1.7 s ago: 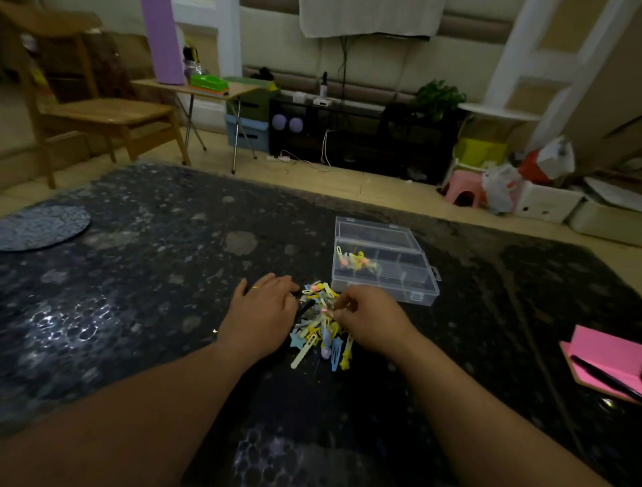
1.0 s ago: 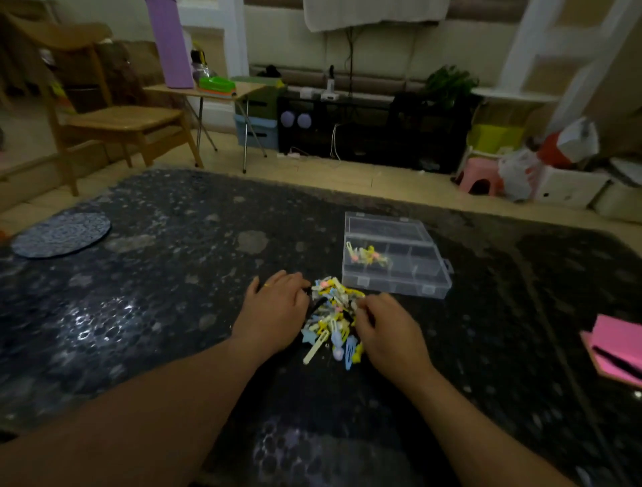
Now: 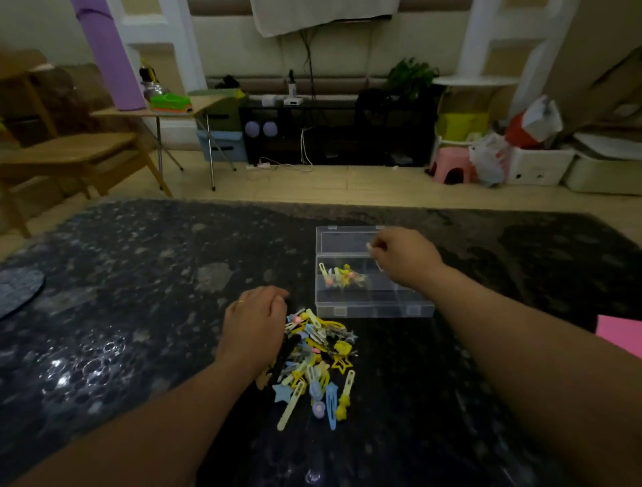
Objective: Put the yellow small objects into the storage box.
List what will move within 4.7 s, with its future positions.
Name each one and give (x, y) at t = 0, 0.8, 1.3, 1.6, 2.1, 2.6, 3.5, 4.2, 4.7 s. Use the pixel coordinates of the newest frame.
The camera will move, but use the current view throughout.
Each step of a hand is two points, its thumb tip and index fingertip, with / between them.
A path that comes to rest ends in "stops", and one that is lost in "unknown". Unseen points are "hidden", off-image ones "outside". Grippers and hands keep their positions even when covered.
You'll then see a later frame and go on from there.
cream hair clip: (370, 247) (361, 278) (361, 278) (361, 278) (361, 278) hidden hidden hidden hidden
yellow bow hair clip: (345, 397) (345, 397) (335, 394) (344, 381) (362, 254) (356, 274) stops
pale yellow hair clip: hidden hidden hidden hidden hidden hidden hidden (381, 246) (376, 273)
left hand: (274, 296)/(289, 297) (276, 296)/(289, 303) (275, 299)/(286, 308) (273, 299)/(285, 307) (279, 298)/(286, 311) stops
right hand: (373, 246)/(375, 255) (362, 271)/(364, 282) (347, 390)/(348, 380) (361, 382)/(360, 378) (373, 260)/(383, 267) (374, 263)/(390, 270) (313, 321)/(317, 327) (382, 250)/(383, 254) (381, 266)/(392, 274)

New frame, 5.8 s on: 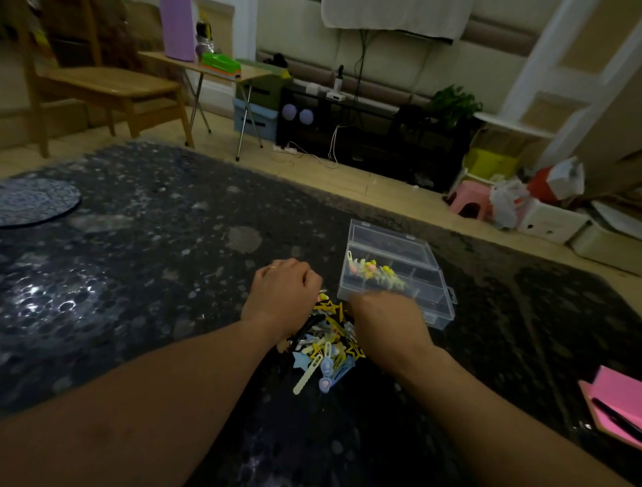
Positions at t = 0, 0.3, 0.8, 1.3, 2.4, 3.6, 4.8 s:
yellow snap hair clip: (388, 275) (397, 264) (399, 277) hidden hidden (394, 276) (394, 276)
yellow bar hair clip: (341, 312) (341, 312) (341, 312) (341, 312) (392, 267) (402, 277) (402, 277)
white-topped hair clip: hidden hidden hidden (352, 330) (352, 330) (352, 330) (424, 268)
right hand: (359, 313)/(356, 321) (401, 262)/(400, 265) (413, 268)/(411, 275) (391, 259)/(387, 262) (389, 272)/(390, 280) (365, 305)/(356, 303) (425, 265)/(428, 270)

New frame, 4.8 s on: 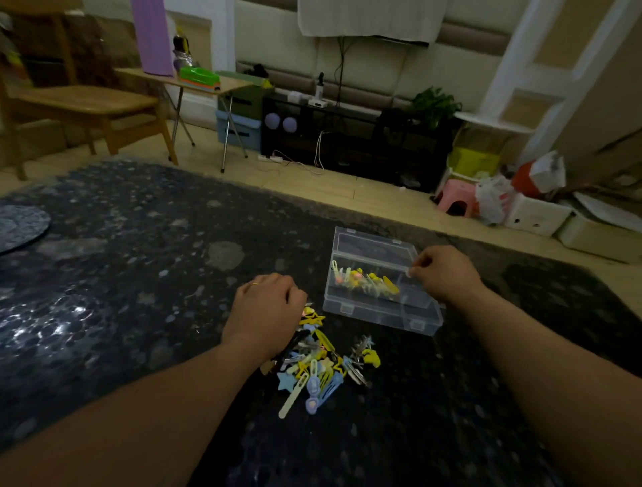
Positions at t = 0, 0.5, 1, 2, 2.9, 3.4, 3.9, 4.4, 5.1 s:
white-topped hair clip: (410, 273) (396, 283) stops
small yellow hair clip: (313, 320) (313, 320) (313, 320) (321, 319) (397, 271) (393, 288) stops
yellow oval hair clip: (325, 340) (325, 340) (325, 340) (325, 340) (325, 340) (325, 340) (328, 343) (361, 289) (407, 281)
left hand: (294, 289)/(295, 304) (292, 290)/(295, 305) (279, 290)/(288, 303) (287, 289)/(289, 305) (287, 292)/(291, 302) (290, 299)/(289, 300) (285, 296)/(290, 301) (286, 299)/(287, 302) (288, 291)/(291, 308)
right hand: (411, 270)/(414, 276) (407, 275)/(406, 282) (331, 299)/(321, 299) (330, 315)/(328, 319) (405, 276)/(407, 282) (398, 272)/(404, 285) (331, 331)/(334, 334) (362, 288)/(364, 293) (418, 274)/(422, 279)

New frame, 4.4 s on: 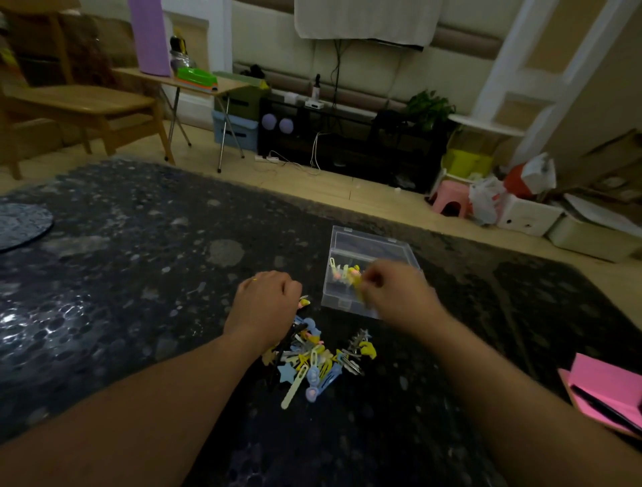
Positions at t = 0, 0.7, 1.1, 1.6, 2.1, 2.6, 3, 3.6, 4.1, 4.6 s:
yellow oval hair clip: (358, 284) (402, 277) (406, 288) stops
chunky yellow hair clip: (368, 349) (368, 349) (368, 349) (380, 328) (398, 296) (402, 283) (418, 288) stops
gray star hair clip: (360, 338) (360, 338) (360, 338) (360, 338) (360, 338) (360, 338) (360, 338) (370, 338) (381, 338) (418, 272)
right hand: (359, 283)/(361, 288) (413, 271)/(417, 276) (416, 267)/(418, 278) (363, 340)/(371, 337) (396, 296)/(399, 298) (410, 279)/(415, 283) (409, 266)/(409, 279) (342, 336)/(354, 339) (368, 353)/(376, 333) (411, 269)/(420, 268)

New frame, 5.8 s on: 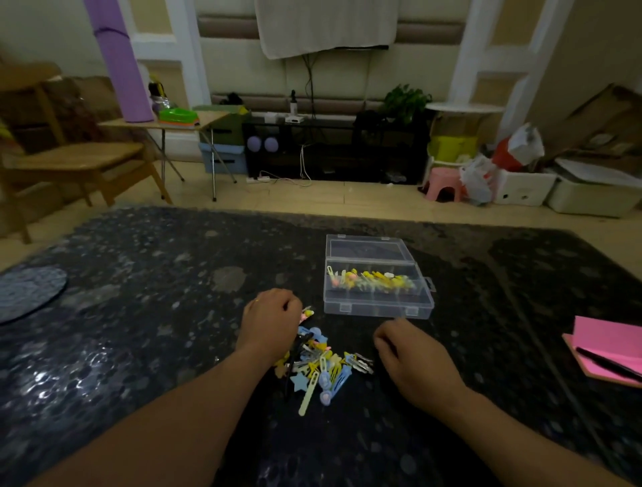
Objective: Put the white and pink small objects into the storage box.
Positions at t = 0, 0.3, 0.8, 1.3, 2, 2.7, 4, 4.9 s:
pink and yellow hair clip: (306, 314) (306, 314) (306, 314) (306, 314) (306, 314) (304, 324) (374, 307) (376, 306)
left hand: (290, 300)/(298, 311) (300, 301)/(302, 305) (280, 293)/(284, 294) (279, 315)/(276, 321) (299, 315)/(291, 325) (301, 318)/(281, 322) (370, 301)/(363, 304) (300, 318)/(300, 323)
right hand: (377, 340)/(378, 345) (442, 335)/(450, 328) (394, 317)/(392, 295) (402, 327)/(407, 311) (397, 326)/(401, 310) (399, 329)/(404, 317) (406, 326)/(405, 308) (331, 348)/(328, 348)

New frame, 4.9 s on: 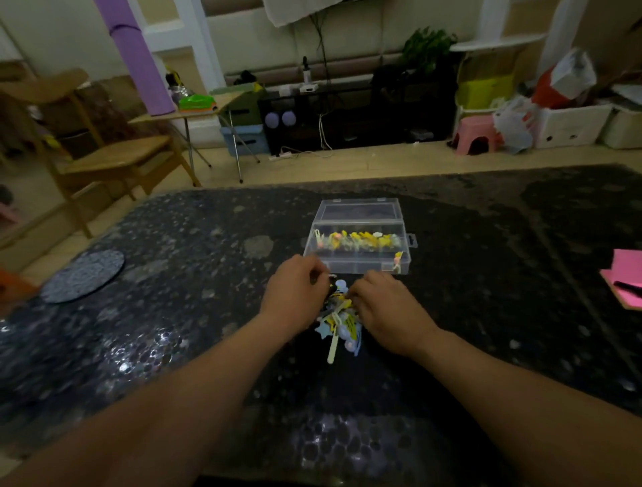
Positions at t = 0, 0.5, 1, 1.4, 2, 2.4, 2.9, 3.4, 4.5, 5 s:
dark brown hair clip: hidden (330, 290) (336, 258) hidden hidden hidden hidden hidden hidden hidden
long cream hair clip: hidden (332, 313) (332, 313) (332, 313) (332, 313) (332, 313) hidden hidden (394, 259) (391, 259)
left hand: (325, 273)/(325, 278) (335, 291)/(333, 286) (347, 234)/(347, 235) (336, 296)/(339, 285) (358, 292)/(352, 291) (343, 300)/(345, 294) (348, 307)/(356, 299) (345, 307)/(350, 301) (390, 246)/(390, 249) (339, 285)/(342, 279)
right hand: (356, 298)/(354, 300) (375, 288)/(376, 293) (376, 290)/(375, 291) (377, 290)/(376, 292) (376, 289)/(378, 293) (376, 290)/(378, 294) (377, 289)/(378, 295) (376, 290)/(379, 294) (373, 293)/(377, 291) (382, 291)/(380, 294)

